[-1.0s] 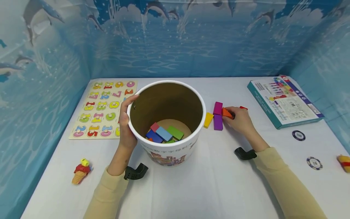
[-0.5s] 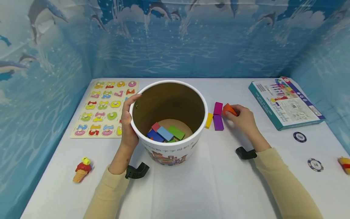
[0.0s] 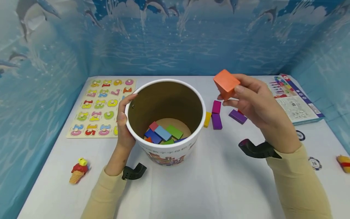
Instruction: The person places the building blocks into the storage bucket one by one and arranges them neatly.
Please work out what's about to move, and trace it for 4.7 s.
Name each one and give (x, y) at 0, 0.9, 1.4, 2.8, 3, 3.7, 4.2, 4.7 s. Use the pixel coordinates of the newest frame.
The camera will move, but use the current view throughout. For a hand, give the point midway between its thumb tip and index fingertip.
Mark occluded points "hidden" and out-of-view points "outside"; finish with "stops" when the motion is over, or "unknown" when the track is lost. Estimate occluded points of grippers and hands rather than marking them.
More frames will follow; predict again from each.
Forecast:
orange block: (226, 83) (155, 114) (182, 129) stops
purple block: (217, 122) (217, 122) (217, 122) (220, 122) (221, 109) (161, 97) (162, 114) (153, 139)
right hand: (231, 84) (161, 114) (164, 99) (224, 118) (226, 104) (162, 93) (163, 110) (184, 86)

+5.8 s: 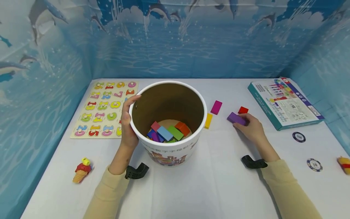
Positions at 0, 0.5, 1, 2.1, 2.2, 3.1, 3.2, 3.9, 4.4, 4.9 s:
purple block: (237, 119) (230, 94) (170, 101) (176, 130) stops
yellow block: (208, 120) (208, 120) (208, 120) (208, 120) (209, 121) (218, 89) (214, 81) (168, 114) (162, 139) (162, 139)
right hand: (241, 119) (237, 92) (175, 92) (216, 103) (214, 114) (223, 86) (218, 78) (166, 110) (171, 92) (214, 100)

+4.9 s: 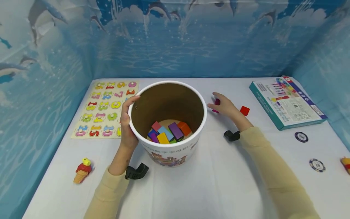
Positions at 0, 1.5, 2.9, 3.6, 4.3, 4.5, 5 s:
magenta block: (217, 106) (218, 108) (185, 132) stops
small red block: (244, 111) (244, 111) (244, 111) (244, 111) (248, 108) (248, 109) (233, 102)
right hand: (215, 100) (221, 102) (164, 112) (238, 91) (248, 103) (250, 106) (238, 100)

